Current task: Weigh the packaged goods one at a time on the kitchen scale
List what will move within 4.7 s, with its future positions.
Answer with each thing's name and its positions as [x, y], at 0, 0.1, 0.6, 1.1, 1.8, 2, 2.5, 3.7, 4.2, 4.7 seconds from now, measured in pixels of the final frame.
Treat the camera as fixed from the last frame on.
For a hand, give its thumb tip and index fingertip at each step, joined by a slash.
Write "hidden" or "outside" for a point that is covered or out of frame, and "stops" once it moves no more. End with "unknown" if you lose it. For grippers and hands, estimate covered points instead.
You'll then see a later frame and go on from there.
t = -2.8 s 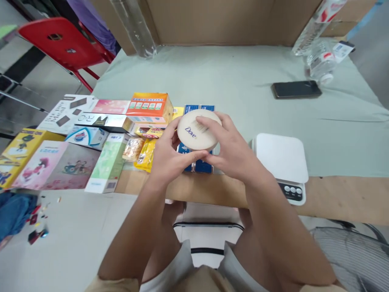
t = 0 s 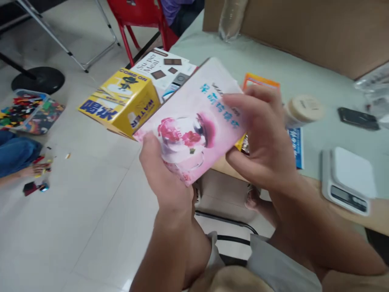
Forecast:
pink glass-cup box: [193, 122] [263, 132] outside outside outside outside outside outside stops
left hand: [152, 129]/[170, 93] [217, 131]/[233, 105] outside outside/[359, 127] outside outside outside outside [133, 131]/[140, 140] [97, 115]/[96, 109]
right hand: [228, 141]/[214, 103] [286, 165]/[324, 118] outside outside outside outside outside outside [272, 154]/[280, 155] [161, 94]/[141, 79]

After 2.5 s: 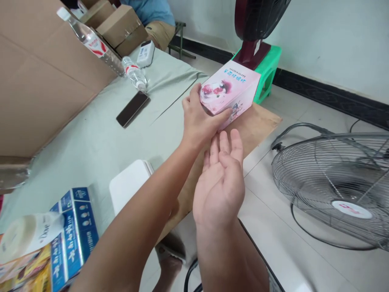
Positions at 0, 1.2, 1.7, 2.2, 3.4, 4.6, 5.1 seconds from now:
pink glass-cup box: [230, 93] [228, 101] stops
yellow COME ON water box: outside outside outside outside [59, 264] [209, 147] [249, 113]
left hand: [229, 114]/[203, 84] outside outside outside outside [173, 194]/[167, 160] [235, 152]/[222, 129]
right hand: [223, 152]/[236, 128] [43, 291]/outside outside outside outside/[18, 276] [231, 177]/[289, 133] [246, 152]/[273, 123]

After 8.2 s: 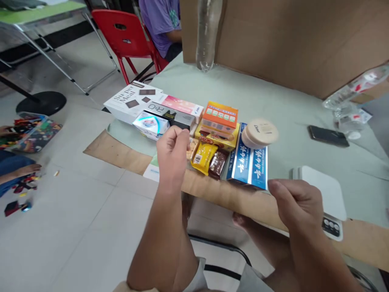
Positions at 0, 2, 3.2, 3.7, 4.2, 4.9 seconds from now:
white Su-per Meal box: [134, 101] outside [379, 184] outside outside outside
left hand: [188, 131]/[183, 147] outside/[358, 161] [385, 192]/[349, 164] outside/[385, 171] outside/[387, 183] outside
right hand: [264, 181]/[291, 208] outside outside outside outside outside

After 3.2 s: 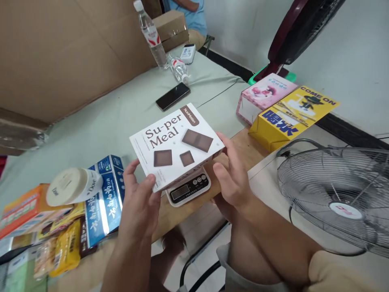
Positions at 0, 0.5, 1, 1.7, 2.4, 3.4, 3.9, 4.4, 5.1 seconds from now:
white Su-per Meal box: [176, 146] [219, 114] [226, 118] [228, 118] [225, 120] stops
orange package: [23, 211] [23, 211] [23, 211] [23, 211] [23, 211] [23, 211] outside [100, 211] [168, 168]
left hand: [158, 169]/[139, 159] [210, 125]/[189, 117] [219, 132]/[208, 117] [225, 133]/[217, 119] unknown
right hand: [212, 163]/[215, 132] [208, 162]/[218, 133] [211, 162]/[221, 136] [214, 163]/[221, 135] [180, 195]/[209, 212] [32, 248]/outside [30, 241]/outside [120, 238]/[101, 206] [180, 179]/[176, 164]

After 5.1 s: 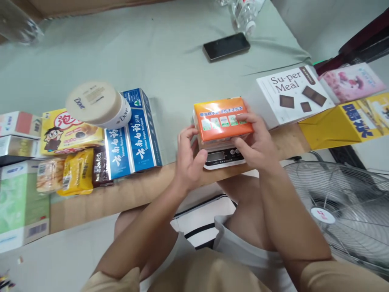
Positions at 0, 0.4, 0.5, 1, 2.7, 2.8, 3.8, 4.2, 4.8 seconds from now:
yellow COME ON water box: [349, 122] [349, 122] [349, 122] [349, 122] [349, 122] [349, 122] [356, 115] [353, 115] hidden
orange package: [222, 122] [185, 127] [186, 130] [303, 154] [306, 133] [304, 134] [299, 134] [299, 133] [295, 138]
left hand: [206, 150]/[198, 132] [178, 158]/[164, 136] [186, 164]/[169, 131] [304, 243]/[273, 164] [291, 130]/[283, 103] [293, 130]/[286, 105] [300, 135]/[275, 107] [302, 136]/[277, 110] [276, 185]/[242, 221]
right hand: [231, 138]/[232, 120] [206, 148]/[207, 114] [203, 151]/[208, 115] [310, 183]/[349, 142] unknown

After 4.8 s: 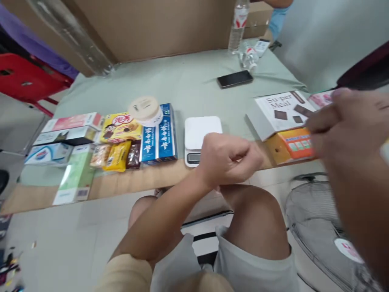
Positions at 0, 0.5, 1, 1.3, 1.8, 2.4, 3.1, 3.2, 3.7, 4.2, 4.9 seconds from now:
cream Dove jar: [146, 111] [146, 111] [154, 112] [193, 121] [204, 121] [215, 97] [302, 91] [303, 90] [302, 100] stops
left hand: [250, 147]/[227, 164] [139, 115]/[122, 106] [165, 125]/[142, 105] [203, 132]/[184, 113] [213, 135]/[185, 105] [229, 105]/[210, 77] [301, 99]/[308, 75] [301, 103]/[311, 77] [217, 123]/[204, 120] [160, 138]/[160, 136] [159, 157]/[168, 141]

